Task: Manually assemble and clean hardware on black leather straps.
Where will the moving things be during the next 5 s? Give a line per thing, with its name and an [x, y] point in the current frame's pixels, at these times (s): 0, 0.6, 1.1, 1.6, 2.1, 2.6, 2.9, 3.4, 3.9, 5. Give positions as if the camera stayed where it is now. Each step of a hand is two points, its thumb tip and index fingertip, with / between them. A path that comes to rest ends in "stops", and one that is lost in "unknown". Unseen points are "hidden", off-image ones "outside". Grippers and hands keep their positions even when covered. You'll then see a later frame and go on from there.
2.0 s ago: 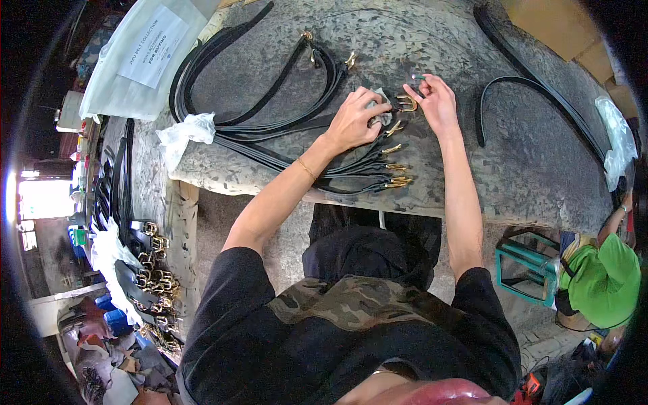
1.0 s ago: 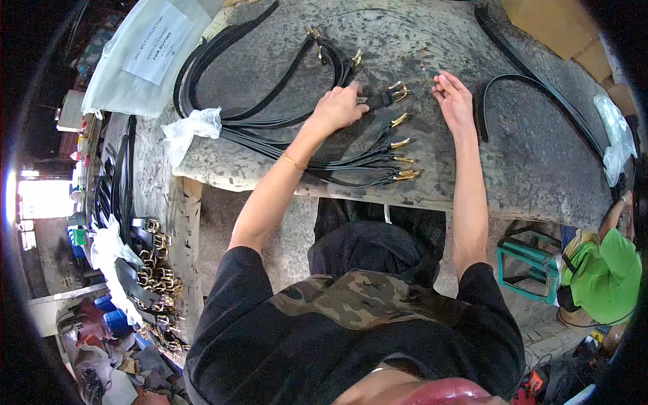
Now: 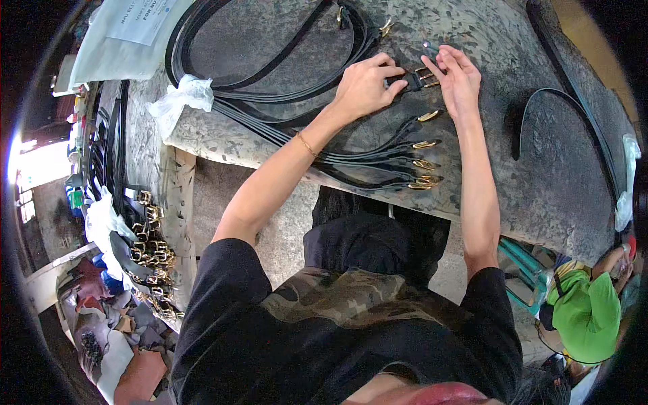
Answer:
thin green pencil-like tool: [432, 49] [439, 47] [416, 72] [412, 82] [411, 82] [424, 74] [424, 73] [420, 72] [430, 69] [442, 65]
left hand: [404, 87]/[402, 73] [405, 90]/[401, 85] [394, 88]/[390, 84] [393, 87]/[389, 83] [393, 88]/[391, 84] [411, 93]/[405, 75] [411, 95]/[404, 72] [410, 94]/[404, 72] [402, 89]/[409, 79] [398, 76]/[395, 72]
right hand: [444, 53]/[439, 47] [450, 54]/[445, 47] [423, 67]/[423, 64] [417, 77]/[419, 75] [417, 77]/[420, 76] [432, 68]/[433, 68] [430, 71]/[433, 71] [428, 72]/[431, 72] [443, 62]/[444, 63] [454, 59]/[452, 62]

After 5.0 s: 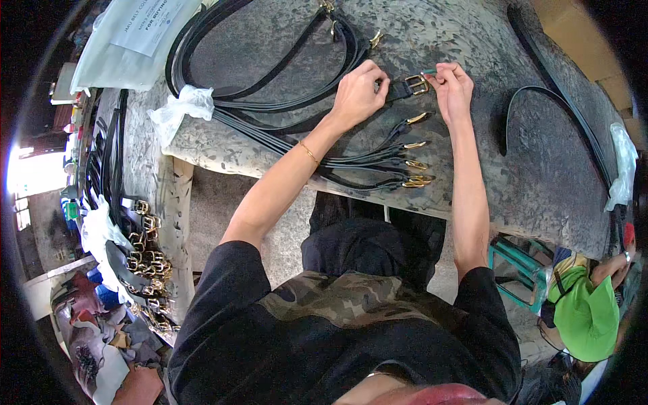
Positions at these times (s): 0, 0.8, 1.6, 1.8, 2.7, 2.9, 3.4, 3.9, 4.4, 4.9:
small grey cloth: [377, 86] [382, 107] [376, 88] [377, 87] [382, 93] [384, 95] hidden hidden hidden [390, 86]
thin green pencil-like tool: [429, 72] [430, 70] [404, 84] [404, 86] [422, 77] [418, 81] [453, 71] [438, 70] [438, 70] [428, 74]
left hand: [388, 84]/[386, 80] [394, 109]/[397, 100] [388, 83]/[384, 80] [389, 84]/[385, 80] [399, 93]/[394, 79] [400, 99]/[399, 79] [397, 109]/[409, 94] [394, 96]/[400, 81] [408, 90]/[405, 84] [403, 89]/[400, 88]
right hand: [440, 66]/[438, 68] [440, 65]/[439, 67] [410, 79]/[411, 78] [409, 82]/[411, 80] [430, 70]/[430, 69] [427, 74]/[428, 74] [463, 67]/[463, 69] [447, 66]/[447, 68] [449, 64]/[448, 65] [438, 67]/[435, 68]

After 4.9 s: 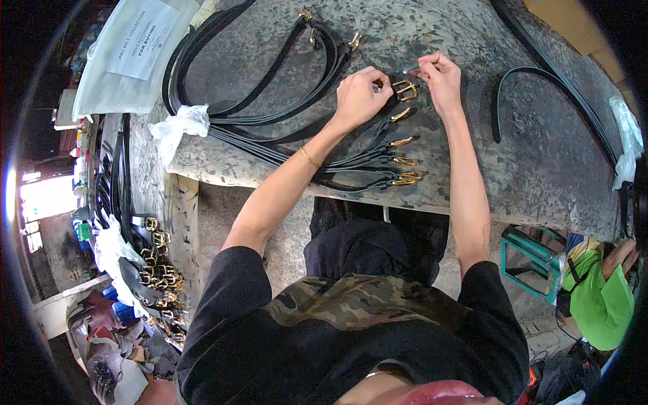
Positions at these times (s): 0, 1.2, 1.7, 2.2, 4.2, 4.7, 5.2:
black leather belt with gold buckle: [298, 135] [297, 135] [297, 134] [297, 134] [298, 124] [304, 122] [305, 122]
small grey cloth: [376, 87] [372, 87] hidden hidden [398, 105] [393, 98] [393, 97]
thin green pencil-like tool: [412, 70] [413, 72] [397, 83] [395, 85] [437, 49] [538, 197] [525, 218]
left hand: [389, 88]/[386, 87] [389, 87]/[383, 83] [386, 83]/[382, 82] [384, 84]/[383, 83] [401, 111]/[405, 101] [394, 106]/[402, 96] [393, 108]/[402, 99]
right hand: [422, 61]/[418, 63] [422, 62]/[419, 61] [402, 79]/[405, 76] [401, 82]/[404, 77] [449, 55]/[445, 50] [533, 207]/[537, 202] [520, 227]/[523, 224]

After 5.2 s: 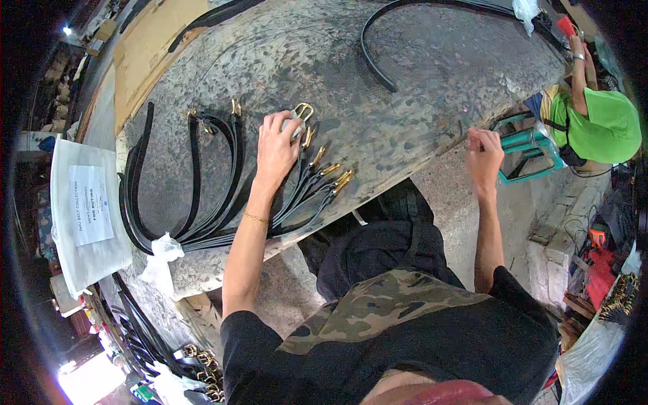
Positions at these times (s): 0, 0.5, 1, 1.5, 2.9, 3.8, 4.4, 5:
black leather belt with gold buckle: [243, 196] [242, 196] [244, 194] [245, 195] [248, 202] [256, 192] [250, 203] [230, 214]
small grey cloth: [293, 128] [292, 130] [293, 128] [298, 126] hidden [434, 90] [350, 111] hidden
thin green pencil-like tool: [471, 127] [465, 127] [479, 124] [334, 66] [287, 77] [276, 93] [280, 85] [285, 76]
left hand: [299, 135]/[299, 123] [301, 134]/[298, 123] [306, 135]/[301, 127] [304, 126]/[292, 116] [300, 126]/[286, 119] [446, 112]/[457, 88] [336, 144]/[337, 122] [285, 153]/[283, 139]
right hand: [474, 137]/[473, 133] [475, 138]/[474, 133] [484, 136]/[489, 137] [347, 79]/[349, 75] [298, 82]/[297, 77] [278, 98]/[277, 94] [300, 87]/[296, 80] [298, 81]/[295, 77]

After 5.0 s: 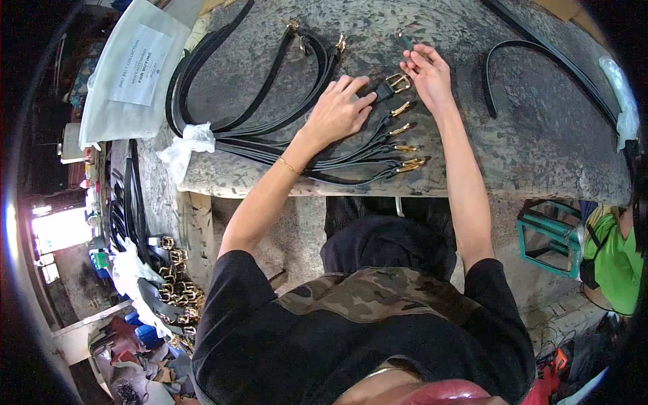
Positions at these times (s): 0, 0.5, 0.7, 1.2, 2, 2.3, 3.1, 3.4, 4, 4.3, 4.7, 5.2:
small grey cloth: hidden hidden hidden hidden hidden hidden hidden hidden hidden [355, 98] [370, 103] [384, 96]
thin green pencil-like tool: [405, 42] [402, 42] [404, 42] [403, 41] [401, 51] [391, 69] [383, 88] [382, 87] [398, 62] [397, 62] [399, 56] [398, 56]
left hand: [369, 108]/[374, 95] [370, 108]/[375, 91] [371, 108]/[375, 92] [369, 109]/[376, 91] [369, 109]/[367, 91] [371, 109]/[358, 99] [372, 110]/[357, 100] [371, 110]/[357, 101] [355, 106]/[353, 90] [362, 98]/[359, 88] [354, 112]/[365, 92] [373, 105]/[375, 89]
right hand: [414, 53]/[414, 48] [412, 54]/[411, 48] [412, 54]/[412, 49] [411, 52]/[411, 47] [412, 57]/[406, 48] [400, 66]/[398, 61] [390, 85]/[392, 80] [390, 87]/[391, 81] [405, 64]/[403, 60] [407, 61]/[405, 58] stops

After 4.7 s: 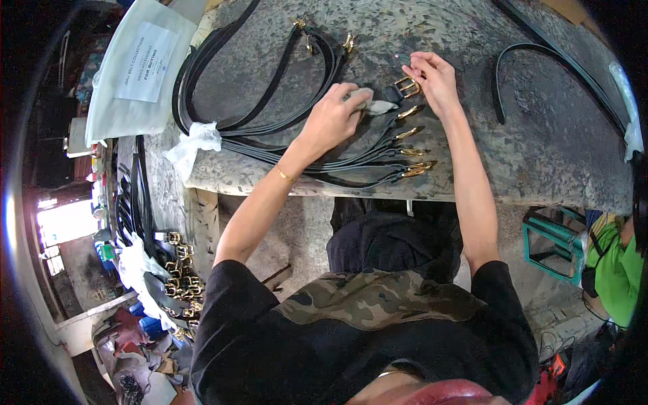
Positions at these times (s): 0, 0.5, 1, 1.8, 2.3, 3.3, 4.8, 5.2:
small grey cloth: [375, 105] [389, 97] [368, 111] [371, 113] [375, 111] [376, 111] [384, 109] [391, 98]
thin green pencil-like tool: [405, 57] [404, 57] [405, 59] [405, 57] [392, 77] [386, 88] [408, 63] [407, 62]
left hand: [358, 114]/[370, 95] [378, 107]/[380, 91] [374, 109]/[373, 102] [378, 110]/[382, 98] [371, 103]/[369, 99] [371, 102]/[368, 99] [374, 110]/[379, 99] [384, 105]/[386, 95]
right hand: [413, 60]/[411, 56] [413, 60]/[409, 56] [415, 60]/[411, 56] [415, 60]/[412, 57] [399, 77]/[399, 72] [396, 90]/[395, 83] [416, 63]/[414, 60] [417, 62]/[416, 59]

